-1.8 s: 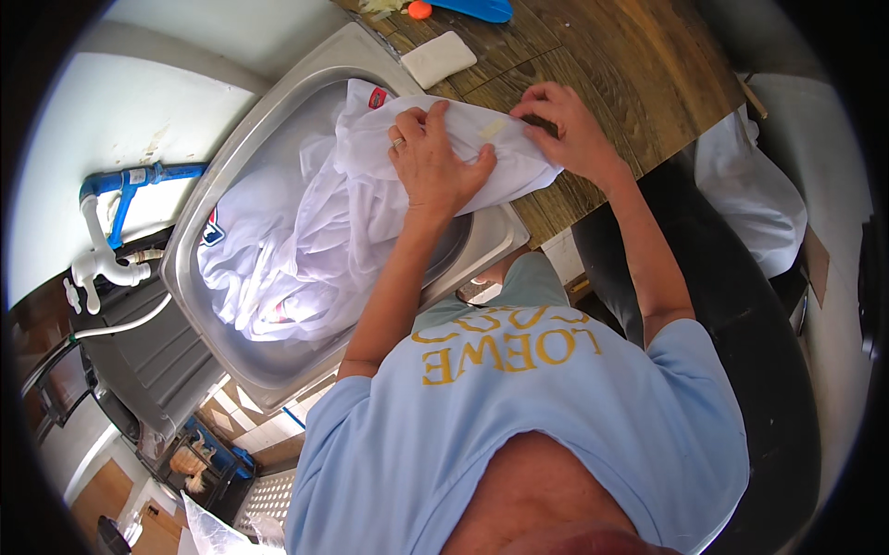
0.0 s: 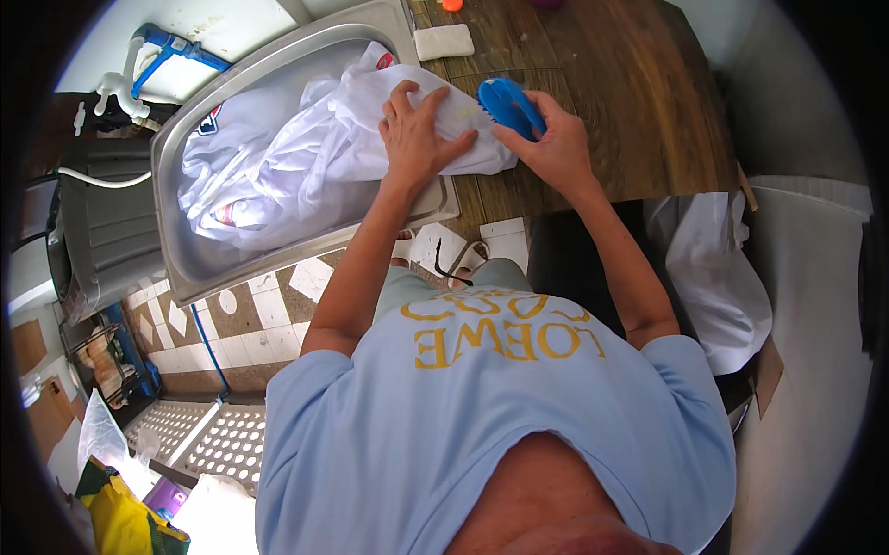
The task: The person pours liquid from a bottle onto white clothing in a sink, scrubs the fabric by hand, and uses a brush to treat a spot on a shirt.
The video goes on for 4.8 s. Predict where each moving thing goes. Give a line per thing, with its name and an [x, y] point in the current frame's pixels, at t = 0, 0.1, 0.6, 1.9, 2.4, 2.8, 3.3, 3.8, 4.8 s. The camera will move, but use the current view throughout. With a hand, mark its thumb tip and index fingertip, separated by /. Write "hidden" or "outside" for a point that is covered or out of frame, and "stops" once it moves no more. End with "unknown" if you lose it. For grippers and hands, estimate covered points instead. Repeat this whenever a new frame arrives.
white shirt: [320, 155] [318, 155] [310, 154] [352, 131] [352, 131] [308, 149] [306, 168] stops
blue scrub brush: [511, 110] [506, 113] [469, 99] [509, 132] [509, 133] [517, 120] [483, 116] [485, 114] [467, 97]
left hand: [471, 139]/[445, 94] [476, 144]/[448, 93] [477, 152]/[447, 91] outside outside [488, 155]/[459, 107] [486, 154]/[453, 97] [485, 151]/[450, 90] [487, 161]/[448, 94]
right hand: [496, 130]/[519, 102] [491, 132]/[515, 107] [456, 117]/[488, 105] [494, 140]/[525, 137] [493, 145]/[526, 143] [498, 132]/[529, 127] [472, 132]/[499, 118] [477, 131]/[503, 116] [463, 114]/[483, 92]

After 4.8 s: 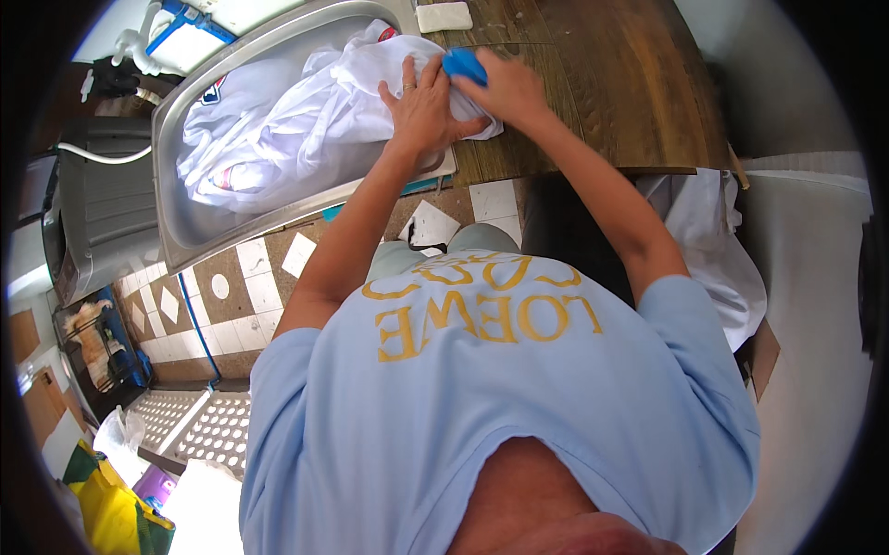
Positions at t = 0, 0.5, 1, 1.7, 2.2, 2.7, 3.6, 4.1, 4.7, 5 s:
white shirt: [306, 122] [308, 111] [351, 92] [307, 106] [302, 106] [308, 107] [301, 109] [311, 109] [323, 98] [332, 106]
blue scrub brush: [465, 67] [517, 45] [520, 53] [494, 36] [480, 42] [516, 42] [494, 47] [498, 54] [506, 54] [497, 54]
left hand: [483, 125]/[447, 63] [449, 75]/[451, 54] [473, 35]/[473, 33] [477, 99]/[472, 43] [484, 98]/[470, 41] [489, 102]/[477, 44] [485, 96]/[469, 39] [483, 95]/[452, 59] [462, 111]/[454, 101] [484, 129]/[476, 123]
right hand: [460, 80]/[480, 62] [500, 54]/[516, 55] [512, 77]/[528, 59] [467, 38]/[506, 44] [460, 37]/[507, 39] [496, 42]/[534, 44] [479, 57]/[508, 47] [483, 67]/[514, 54] [489, 61]/[517, 52] [483, 68]/[507, 51]

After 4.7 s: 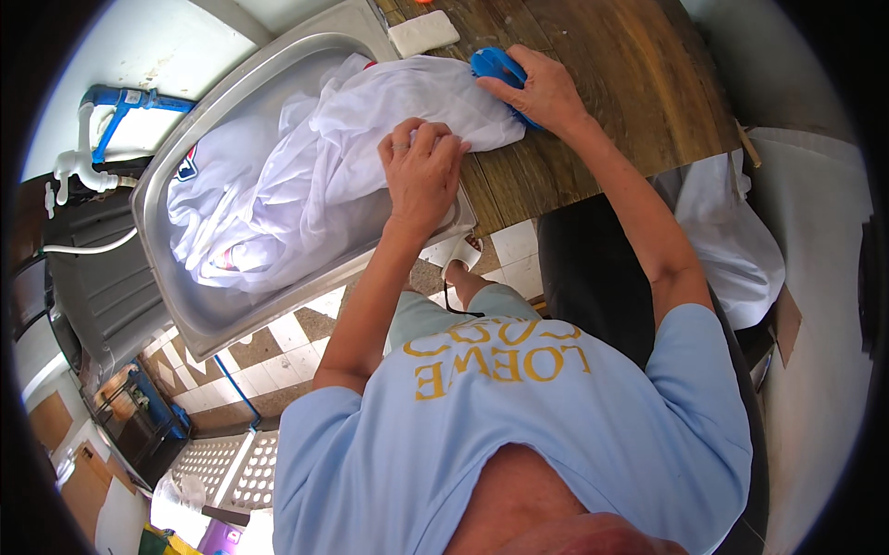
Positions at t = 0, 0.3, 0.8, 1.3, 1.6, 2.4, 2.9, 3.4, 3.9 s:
white shirt: [308, 166] [322, 175] [304, 192] [293, 192] [288, 197] [284, 193] [293, 191] stops
blue scrub brush: [500, 72] [490, 73] [463, 65] [431, 96] [453, 64] [441, 90] [510, 55] [514, 46] [450, 69]
left hand: [467, 151]/[456, 141] [494, 168]/[484, 163] [481, 151]/[409, 92] [484, 151]/[407, 89] [486, 150]/[409, 88] [486, 149]/[408, 87] [489, 152]/[413, 86] [486, 153]/[411, 87] [478, 150]/[403, 88]
right hand: [483, 84]/[512, 67] [478, 93]/[500, 67] [447, 85]/[471, 61] [423, 100]/[458, 78] [443, 85]/[477, 64] [430, 90]/[467, 72] [487, 68]/[527, 60] [477, 60]/[515, 54] [445, 80]/[483, 61]

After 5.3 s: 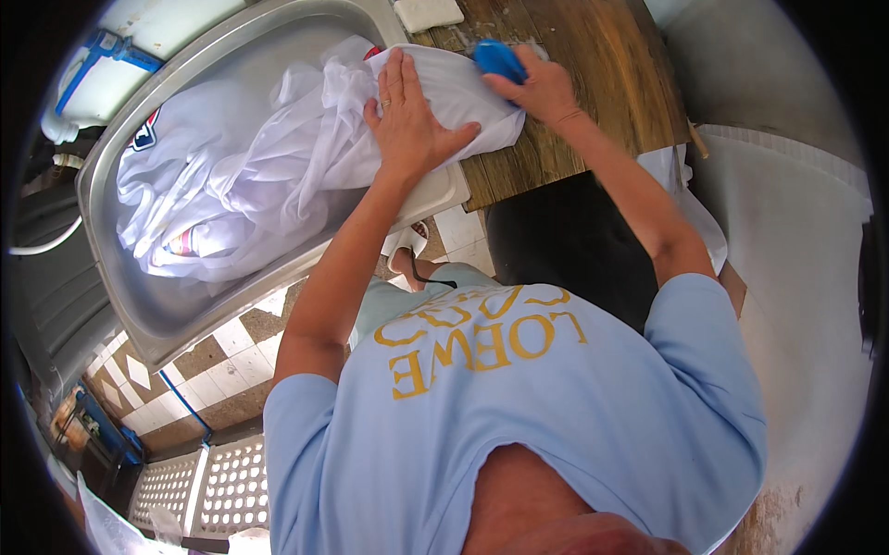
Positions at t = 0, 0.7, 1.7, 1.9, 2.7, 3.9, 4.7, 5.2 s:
white shirt: [275, 164] [277, 161] [274, 167] [270, 165] [268, 166] [295, 149] [247, 171] [245, 166]
blue scrub brush: [501, 64] [456, 61] [486, 64] [454, 62] [455, 61] [556, 54] stops
left hand: [473, 128]/[406, 59] [470, 127]/[406, 57] [470, 128]/[404, 59] [472, 127]/[405, 57] [473, 126]/[404, 58] [392, 55]/[376, 60] [270, 77]/[260, 89] [257, 65]/[257, 88]
right hand: [481, 78]/[504, 59] [455, 79]/[480, 58] [468, 80]/[493, 60] [444, 84]/[468, 61] [443, 78]/[472, 57] [465, 78]/[469, 53] [306, 67]/[319, 67] [314, 40]/[310, 48]

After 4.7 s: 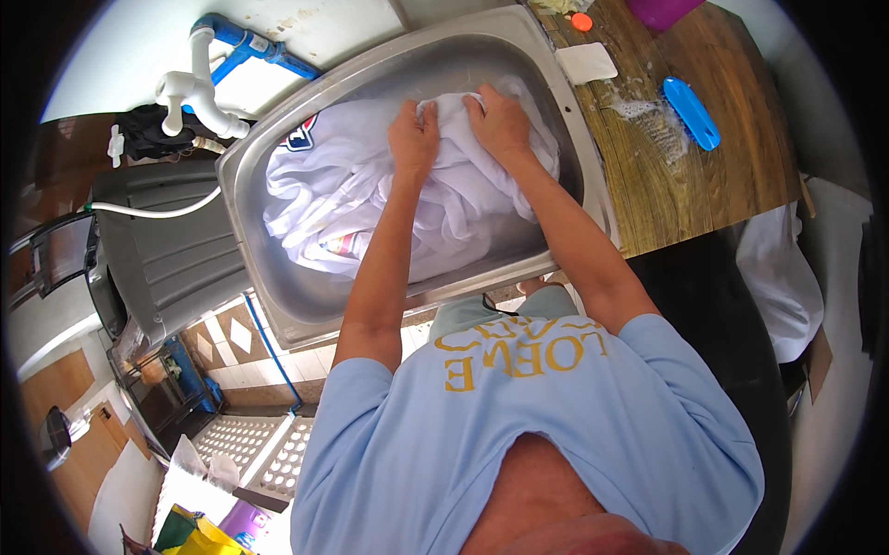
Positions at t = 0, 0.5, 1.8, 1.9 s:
left hand: [434, 103]/[423, 112] [421, 91]/[421, 112] [478, 80]/[468, 86] [474, 77]/[463, 85]
right hand: [469, 99]/[479, 99] [476, 74]/[471, 80] [477, 64]/[448, 72] [475, 64]/[447, 75]

